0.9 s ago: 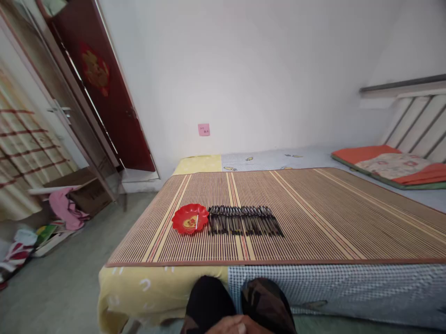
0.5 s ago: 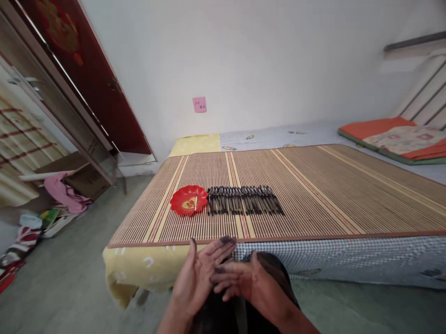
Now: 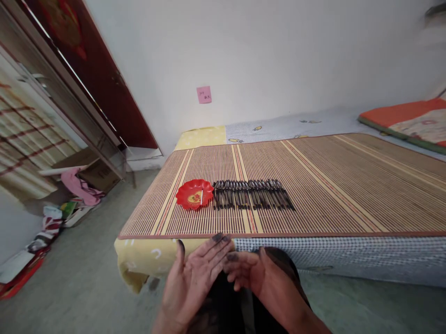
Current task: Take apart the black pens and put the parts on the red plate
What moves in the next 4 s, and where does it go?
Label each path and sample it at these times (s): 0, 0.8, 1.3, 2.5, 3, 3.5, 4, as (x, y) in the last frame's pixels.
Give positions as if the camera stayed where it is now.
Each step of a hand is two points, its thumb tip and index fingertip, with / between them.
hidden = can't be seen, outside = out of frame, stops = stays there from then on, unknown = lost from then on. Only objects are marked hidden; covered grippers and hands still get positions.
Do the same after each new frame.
left hand: (181, 238)/(221, 235) (209, 243)/(225, 254) (223, 253)/(225, 255) (213, 244)/(235, 242) (224, 253)/(227, 252) (232, 257)/(230, 266) (223, 247)/(234, 260)
right hand: (257, 246)/(230, 258) (261, 244)/(241, 261) (253, 249)/(246, 257) (267, 236)/(241, 238) (250, 251)/(247, 254) (249, 250)/(253, 265) (255, 240)/(243, 253)

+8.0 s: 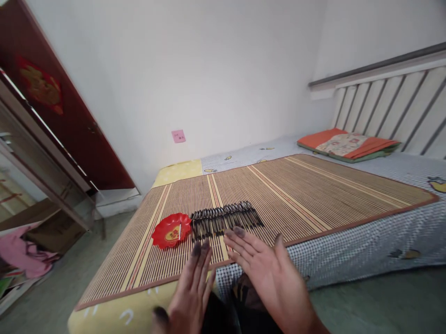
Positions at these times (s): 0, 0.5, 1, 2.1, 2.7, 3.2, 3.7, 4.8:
red scalloped plate: (171, 231) (171, 231) (171, 231) (170, 230) (162, 229) (188, 257) (219, 271) (185, 288)
left hand: (152, 290)/(199, 252) (184, 296)/(200, 262) (228, 280)/(237, 261) (172, 240)/(171, 238) (162, 243)/(160, 241) (182, 289)/(175, 294) (210, 305)/(206, 304) (195, 303)/(192, 310)
right hand: (266, 238)/(227, 227) (163, 328)/(161, 280) (223, 256)/(223, 222) unknown

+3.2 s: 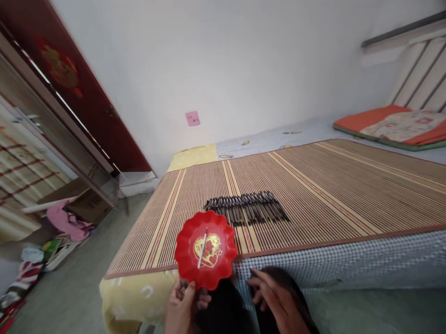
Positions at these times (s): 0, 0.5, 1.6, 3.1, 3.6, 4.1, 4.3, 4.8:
red scalloped plate: (206, 250) (250, 278) (203, 284) hidden (162, 275) (194, 269) (212, 275) (209, 275)
left hand: (200, 279)/(192, 281) (231, 305)/(225, 298) (213, 294)/(209, 299) unknown
right hand: (264, 284)/(251, 271) (268, 292)/(254, 287) (259, 292)/(249, 290) (238, 329)/(238, 331) (237, 331)/outside (240, 294)/(227, 304) (227, 282)/(213, 291) (229, 280)/(211, 287)

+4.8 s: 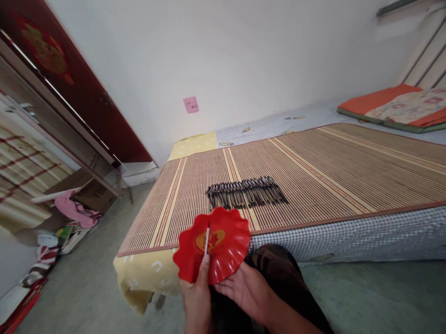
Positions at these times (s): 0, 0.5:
red scalloped plate: (213, 246) (180, 216)
left hand: (205, 253)/(197, 245) (183, 225)/(183, 225)
right hand: (231, 253)/(214, 260) (240, 252)/(227, 269)

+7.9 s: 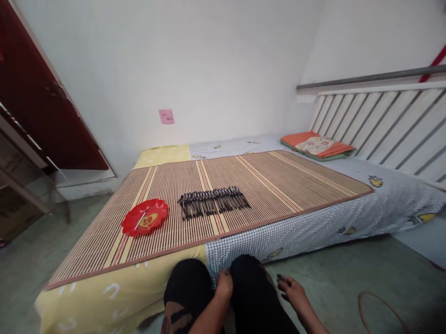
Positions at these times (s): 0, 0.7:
right hand: (280, 276)/(276, 275) (263, 254)/(261, 246)

